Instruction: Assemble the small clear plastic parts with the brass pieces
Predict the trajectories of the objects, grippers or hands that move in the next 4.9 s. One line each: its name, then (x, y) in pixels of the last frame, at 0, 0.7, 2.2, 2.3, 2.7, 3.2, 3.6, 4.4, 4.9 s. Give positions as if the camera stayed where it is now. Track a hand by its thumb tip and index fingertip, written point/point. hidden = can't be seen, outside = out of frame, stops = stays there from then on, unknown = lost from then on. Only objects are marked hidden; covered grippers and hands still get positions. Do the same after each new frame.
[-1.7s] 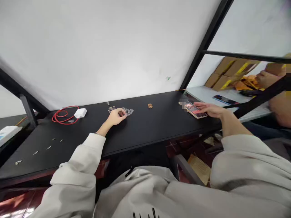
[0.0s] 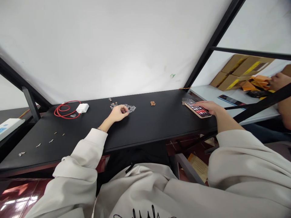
small brass piece: hidden hidden hidden hidden hidden hidden (151, 102) (149, 104) (135, 102)
right hand: (192, 105)/(194, 104) (193, 106)/(194, 104) (178, 99)/(182, 95) unknown

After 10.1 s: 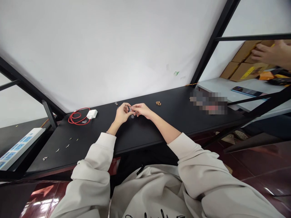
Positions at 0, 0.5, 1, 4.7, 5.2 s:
right hand: (130, 108)/(130, 109) (130, 108)/(131, 108) (129, 110)/(130, 109) (132, 85)/(130, 83) (134, 105)/(136, 102)

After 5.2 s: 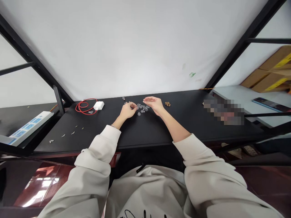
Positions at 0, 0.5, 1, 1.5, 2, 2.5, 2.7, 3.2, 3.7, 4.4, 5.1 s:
small clear plastic part: (137, 107) (137, 107) (137, 107) (137, 107) (137, 107) (137, 107) (137, 107) (135, 104) (129, 104) hidden hidden
left hand: (137, 108)/(137, 108) (136, 108)/(137, 108) (136, 108)/(137, 108) (137, 108)/(137, 108) (137, 109)/(137, 109) (136, 109)/(137, 108) (137, 108)/(137, 107) (133, 105)/(134, 103) (128, 105)/(127, 103) (134, 104)/(133, 101) (137, 103)/(136, 104)
right hand: (143, 101)/(145, 99) (141, 106)/(144, 104) (118, 170)/(115, 174) (124, 144)/(121, 145) (151, 97)/(150, 96) (151, 98)/(150, 98) (157, 95)/(155, 97) (167, 98)/(167, 96) (165, 99)/(165, 97) stops

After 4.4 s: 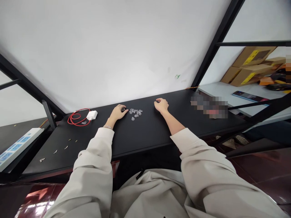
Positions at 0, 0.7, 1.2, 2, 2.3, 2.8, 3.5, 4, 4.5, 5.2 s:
small clear plastic part: hidden hidden (137, 115) (133, 109) (133, 107) (133, 109) stops
small brass piece: hidden hidden (155, 104) (135, 106) (135, 106) (134, 108) hidden hidden hidden hidden
left hand: (127, 110)/(126, 107) (130, 108)/(129, 110) (137, 116)/(138, 115) (132, 109)/(133, 108) (131, 107)/(132, 106) (134, 110)/(133, 109) stops
right hand: (156, 102)/(156, 100) (156, 103)/(156, 102) (157, 106)/(154, 104) (134, 107)/(134, 105) (134, 108)/(136, 106) (133, 109)/(135, 107) (132, 107)/(135, 109) stops

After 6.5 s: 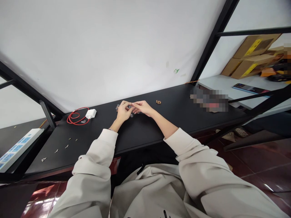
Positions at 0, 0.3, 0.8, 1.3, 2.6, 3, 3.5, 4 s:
right hand: (130, 103)/(130, 106) (130, 105)/(131, 108) (130, 104)/(131, 107) (132, 100)/(133, 106) (131, 104)/(132, 104) (132, 104)/(132, 103) stops

